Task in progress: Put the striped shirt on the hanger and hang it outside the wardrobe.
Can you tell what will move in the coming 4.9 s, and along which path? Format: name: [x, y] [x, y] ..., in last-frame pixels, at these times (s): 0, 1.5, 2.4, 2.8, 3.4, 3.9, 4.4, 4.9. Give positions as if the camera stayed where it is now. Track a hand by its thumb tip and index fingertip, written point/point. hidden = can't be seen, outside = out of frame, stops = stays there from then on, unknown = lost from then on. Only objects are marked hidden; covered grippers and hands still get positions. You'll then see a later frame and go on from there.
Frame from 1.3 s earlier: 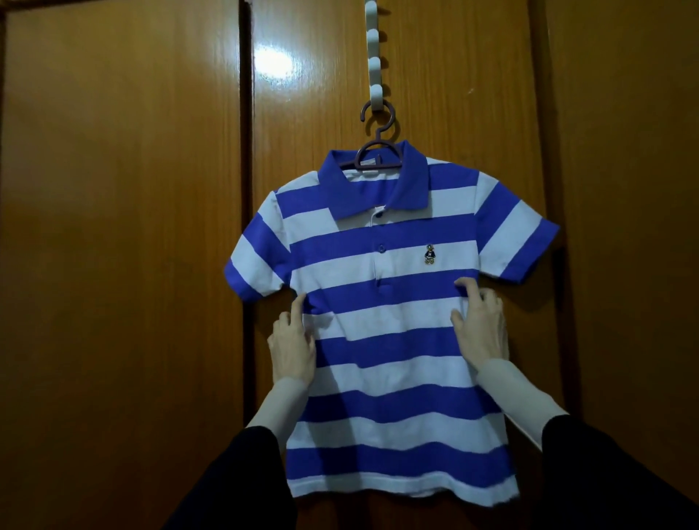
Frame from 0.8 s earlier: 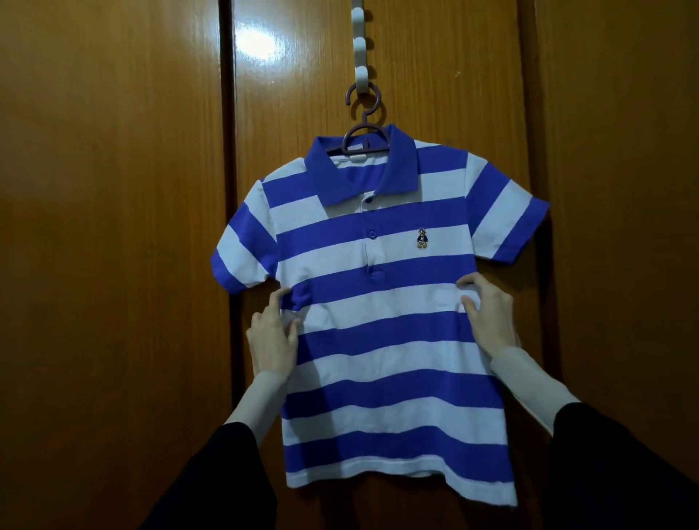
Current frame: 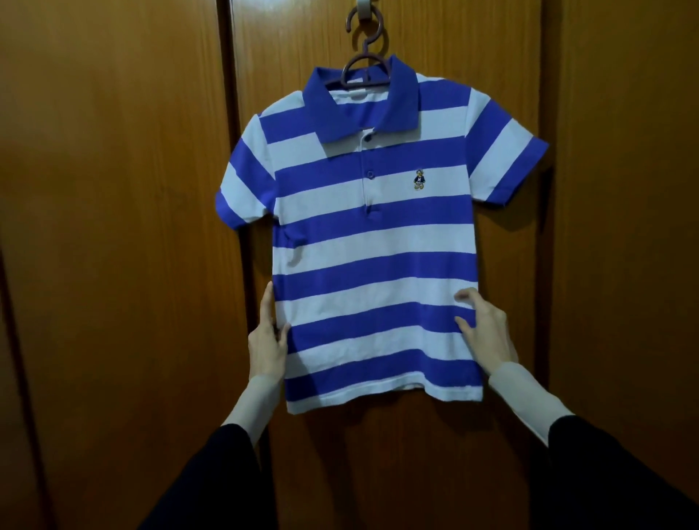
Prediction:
purple and white striped polo shirt: [375, 238] [371, 239] [359, 234] [357, 233] [367, 234] [371, 233] [376, 237] [376, 237]
left hand: [290, 316]/[268, 279] [253, 221]/[242, 222] [188, 179]/[166, 174] [196, 186]/[174, 179] [200, 189]/[192, 172] [223, 205]/[199, 171] [343, 244]/[344, 204] [443, 352]/[438, 317]
right hand: [458, 316]/[454, 297] [391, 235]/[380, 215] [246, 211]/[246, 210] [257, 230]/[249, 230] [280, 224]/[255, 187] [297, 235]/[267, 208] [386, 251]/[371, 229] [510, 350]/[501, 319]

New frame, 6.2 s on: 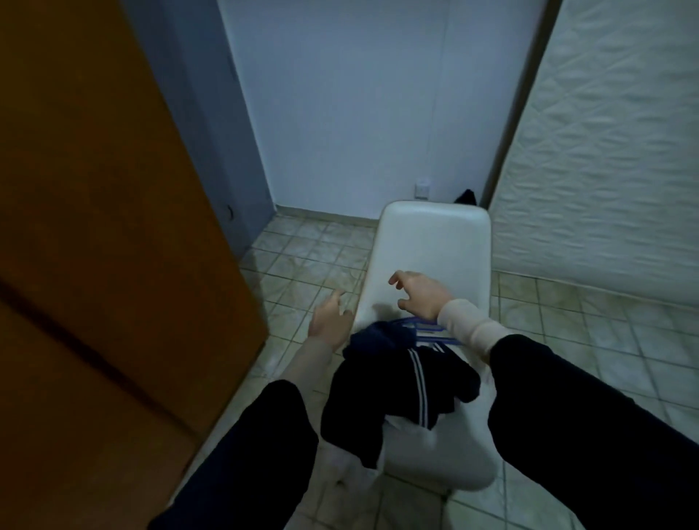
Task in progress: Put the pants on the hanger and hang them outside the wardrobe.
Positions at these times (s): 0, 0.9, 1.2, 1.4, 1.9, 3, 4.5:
dark blue denim pants: [380, 338] [371, 328] [370, 333] [375, 338] [375, 345] [377, 260] [334, 149]
left hand: [347, 309]/[342, 290] [351, 337]/[352, 330] [361, 333]/[356, 328] [362, 339]/[355, 330] [361, 340]/[358, 336] [359, 225]/[358, 223] [306, 67]/[311, 71]
right hand: [398, 302]/[392, 281] [392, 317]/[386, 308] [382, 330]/[377, 321] [375, 337]/[370, 323] [374, 336]/[372, 332] [376, 229]/[376, 227] [344, 10]/[343, 15]

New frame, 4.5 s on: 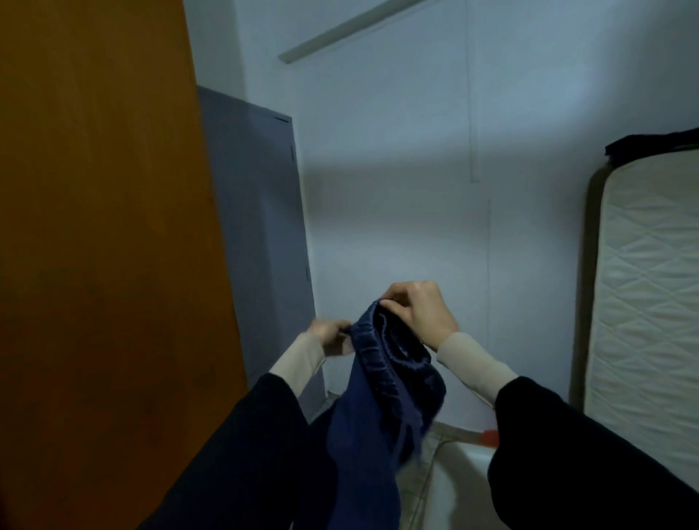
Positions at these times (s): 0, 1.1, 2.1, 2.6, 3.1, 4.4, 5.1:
dark blue denim pants: [366, 426] [410, 400] [366, 420] [341, 447] [357, 464] outside outside
left hand: [349, 327]/[352, 334] [355, 369]/[358, 357] [365, 305]/[363, 301] [332, 322]/[331, 316] [334, 353]/[334, 344] [419, 510]/[417, 503] outside/[415, 529]
right hand: [381, 297]/[381, 298] [424, 286]/[429, 289] [377, 341]/[382, 310] [346, 353]/[345, 343] [363, 363]/[366, 362] outside outside

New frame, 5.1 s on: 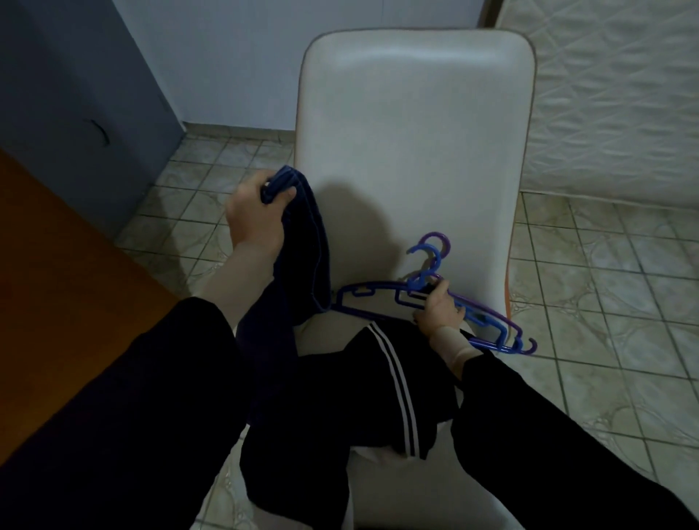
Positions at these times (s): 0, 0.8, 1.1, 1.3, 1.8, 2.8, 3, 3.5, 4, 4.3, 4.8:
dark blue denim pants: [286, 284] [241, 254] [146, 113] outside hidden hidden hidden hidden hidden hidden hidden
blue plastic hanger: [422, 292] [402, 232] [392, 94] outside hidden hidden hidden hidden hidden hidden hidden
left hand: [290, 185]/[281, 178] [222, 108]/[215, 103] outside outside unknown
right hand: [420, 310]/[434, 288] [407, 211]/[399, 205] [402, 66]/[390, 61] outside unknown

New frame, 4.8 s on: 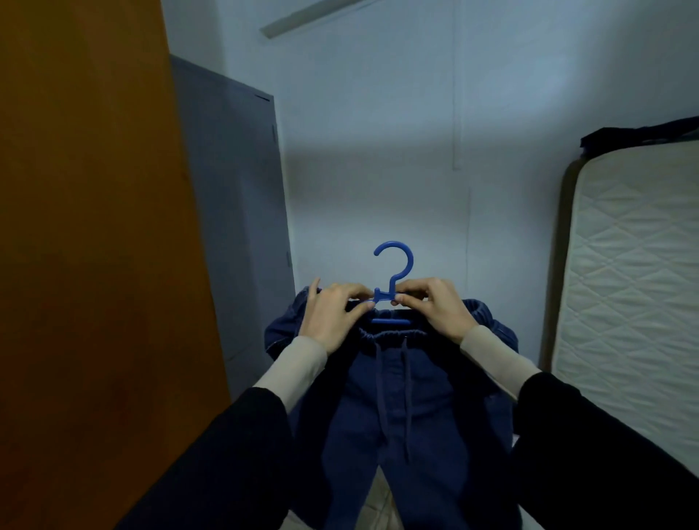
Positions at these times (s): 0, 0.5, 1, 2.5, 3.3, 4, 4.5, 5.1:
dark blue denim pants: [391, 415] [394, 433] [378, 432] [217, 529] outside outside outside outside
blue plastic hanger: [383, 306] [384, 312] [382, 308] [153, 388] outside hidden hidden hidden
left hand: [372, 296]/[372, 293] [369, 304]/[365, 309] [360, 298]/[358, 303] [131, 422]/[110, 398] unknown
right hand: [394, 295]/[389, 297] [393, 303]/[387, 302] [396, 342]/[394, 297] [196, 395]/[201, 369] outside unknown

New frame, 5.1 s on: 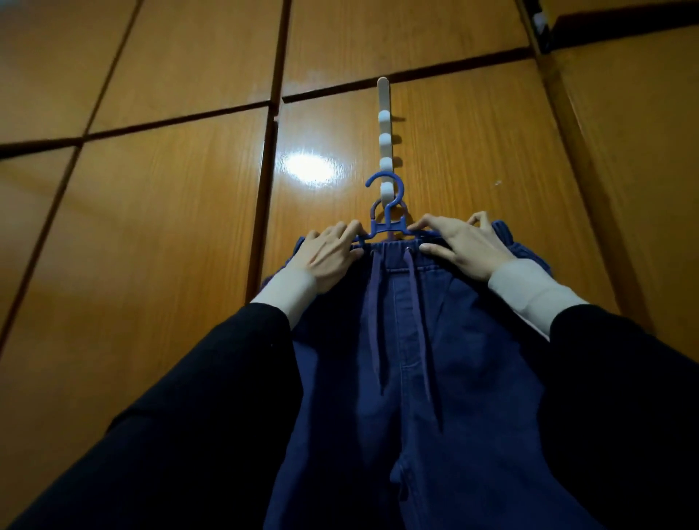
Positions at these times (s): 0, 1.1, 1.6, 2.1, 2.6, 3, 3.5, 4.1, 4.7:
dark blue denim pants: [404, 415] [409, 436] [401, 435] [402, 439] [400, 444] [400, 444] [405, 440] [416, 446] [410, 446]
left hand: [362, 246]/[361, 233] [321, 244]/[321, 251] [312, 242]/[308, 247] [306, 242]/[303, 248] [324, 316]/[303, 274] [292, 363]/[273, 324] [255, 418]/[257, 374] [260, 480]/[257, 431] outside/[242, 491]
right hand: [418, 241]/[411, 228] [464, 243]/[475, 239] [480, 242]/[485, 247] [487, 237]/[491, 239] [433, 316]/[443, 275] [456, 364]/[467, 320] [555, 416]/[567, 376] [602, 497]/[582, 461] outside/[613, 505]

